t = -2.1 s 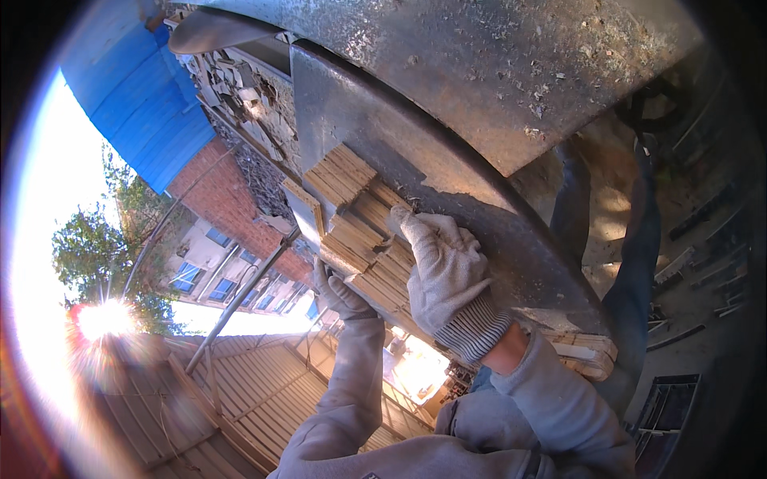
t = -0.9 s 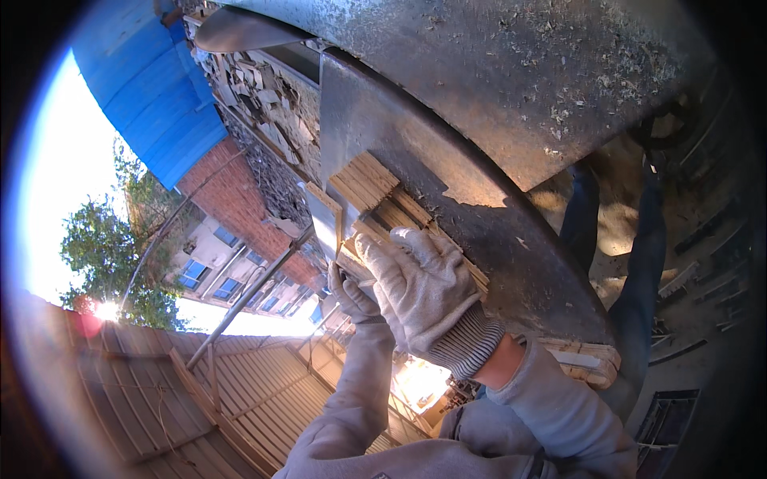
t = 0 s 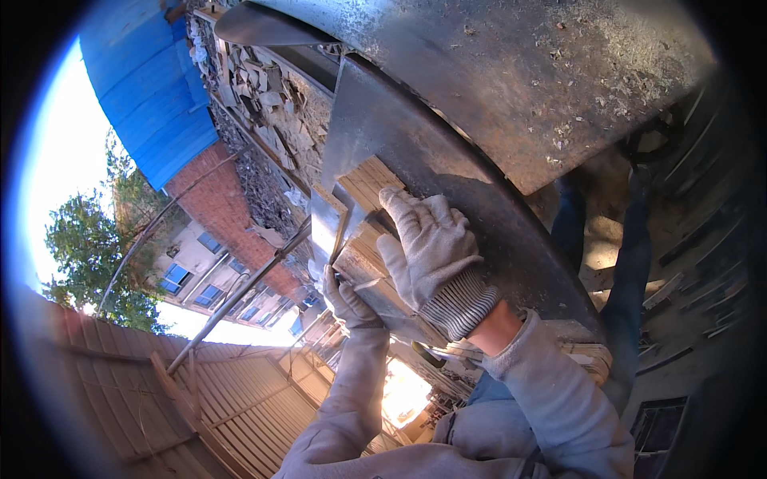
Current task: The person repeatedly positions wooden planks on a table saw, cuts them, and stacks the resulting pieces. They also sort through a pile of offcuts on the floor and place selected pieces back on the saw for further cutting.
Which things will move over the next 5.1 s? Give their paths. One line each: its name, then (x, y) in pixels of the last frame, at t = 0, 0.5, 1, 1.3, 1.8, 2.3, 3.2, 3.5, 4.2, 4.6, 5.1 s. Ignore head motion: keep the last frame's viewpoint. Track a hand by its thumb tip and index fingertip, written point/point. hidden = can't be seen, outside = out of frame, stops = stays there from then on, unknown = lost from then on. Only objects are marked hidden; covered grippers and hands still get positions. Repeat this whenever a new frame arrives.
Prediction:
short black plank: (327, 220) (327, 220) (319, 243) (343, 225) (349, 222) (338, 235) (371, 205) (376, 198) (349, 212) stops
left hand: (341, 288)/(330, 268) (348, 282)/(332, 264) (373, 256)/(347, 247) (381, 247)/(347, 242) (406, 279)/(450, 275) (346, 293)/(354, 286) (337, 244)/(354, 228) (347, 247)/(366, 238) (330, 246)/(343, 243) (453, 312)/(466, 315) (538, 302)/(542, 299)
right hand: (382, 240)/(392, 190) (388, 227)/(395, 182) (314, 204)/(314, 174) (359, 205)/(366, 184) (337, 233)/(350, 206) (319, 214)/(311, 179) (410, 154)/(445, 119) (419, 162)/(450, 129) (412, 189)/(452, 142) (691, 324)/(681, 323) (635, 369)/(634, 364)

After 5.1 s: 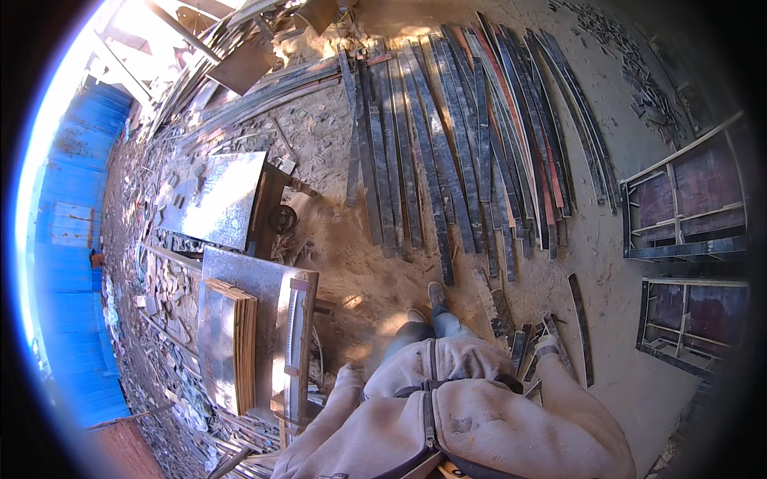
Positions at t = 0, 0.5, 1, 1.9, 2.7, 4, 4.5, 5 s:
long dark wooden strip: (429, 165) (429, 165) (429, 165) (429, 165) (443, 205) (436, 162) (424, 160) (421, 163)
left hand: (360, 366)/(363, 364) (391, 346)/(393, 345) (386, 376)/(386, 373) (410, 301)/(408, 304) (442, 284)/(443, 274) (444, 270)/(439, 265) (441, 278)/(431, 267) (442, 271)/(431, 264)
right hand: (531, 341)/(531, 343) (530, 310)/(530, 317) (525, 305)/(526, 305) (489, 299)/(494, 303) (448, 287)/(462, 282) (441, 254)/(442, 253) (427, 251)/(436, 246) (424, 250)/(433, 247)

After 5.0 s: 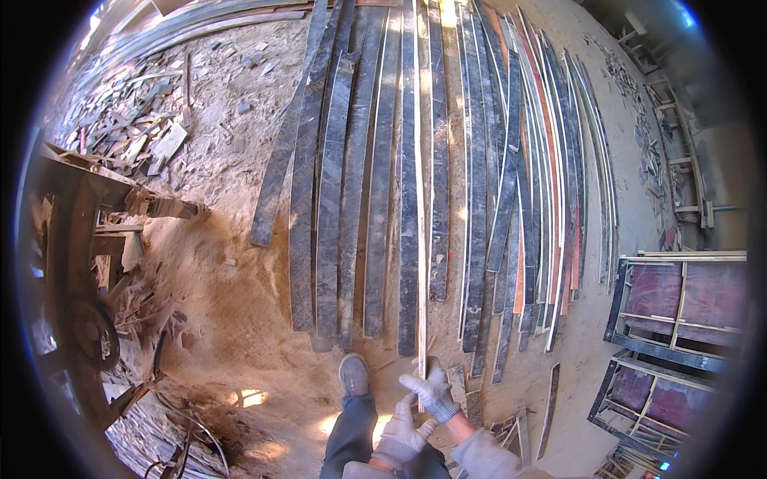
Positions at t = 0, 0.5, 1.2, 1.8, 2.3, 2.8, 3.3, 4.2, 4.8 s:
long dark wooden strip: (421, 192) (427, 195) (441, 264) (432, 286) (427, 283) (425, 179) (424, 195) (447, 244) (484, 249)
left hand: (436, 422)/(410, 395) (427, 417)/(410, 390) (430, 420)/(420, 400) (429, 417)/(424, 399) (430, 416)/(429, 408) (406, 400)/(416, 390) (409, 401)/(408, 393) (385, 355)/(379, 348) (425, 318)/(388, 308)
right hand: (402, 377)/(415, 365) (401, 384)/(404, 373) (450, 368)/(410, 371) (417, 363)/(411, 372) (418, 358)/(410, 365) (414, 364)/(417, 360) (421, 350)/(419, 352) (456, 365)/(451, 365) (473, 369)/(490, 350)

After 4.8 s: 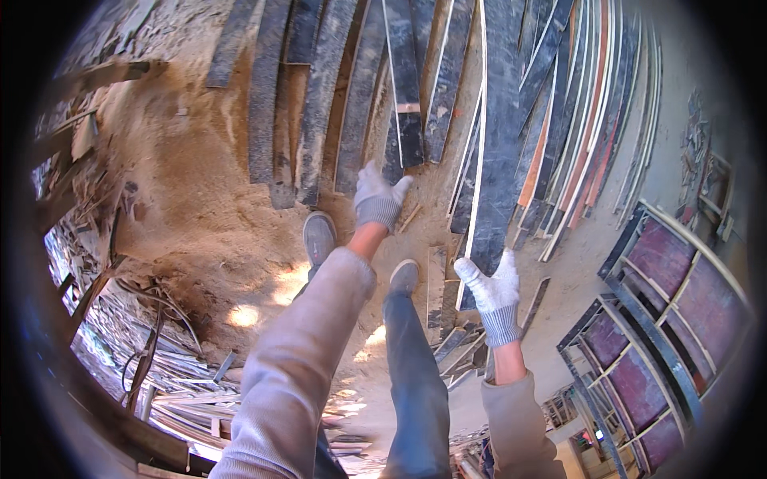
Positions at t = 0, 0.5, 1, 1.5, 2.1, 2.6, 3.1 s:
long dark wooden strip: (500, 114) (499, 117) (615, 6) hidden hidden hidden hidden
black plank with notched end: (404, 66) (389, 43) (412, 204) (435, 456) outside outside hidden
left hand: (410, 180)/(367, 162) (417, 169)/(395, 145) outside/(358, 447) outside outside outside unknown
right hand: (453, 262)/(481, 242) (468, 273)/(479, 249) (516, 366)/(450, 317) unknown

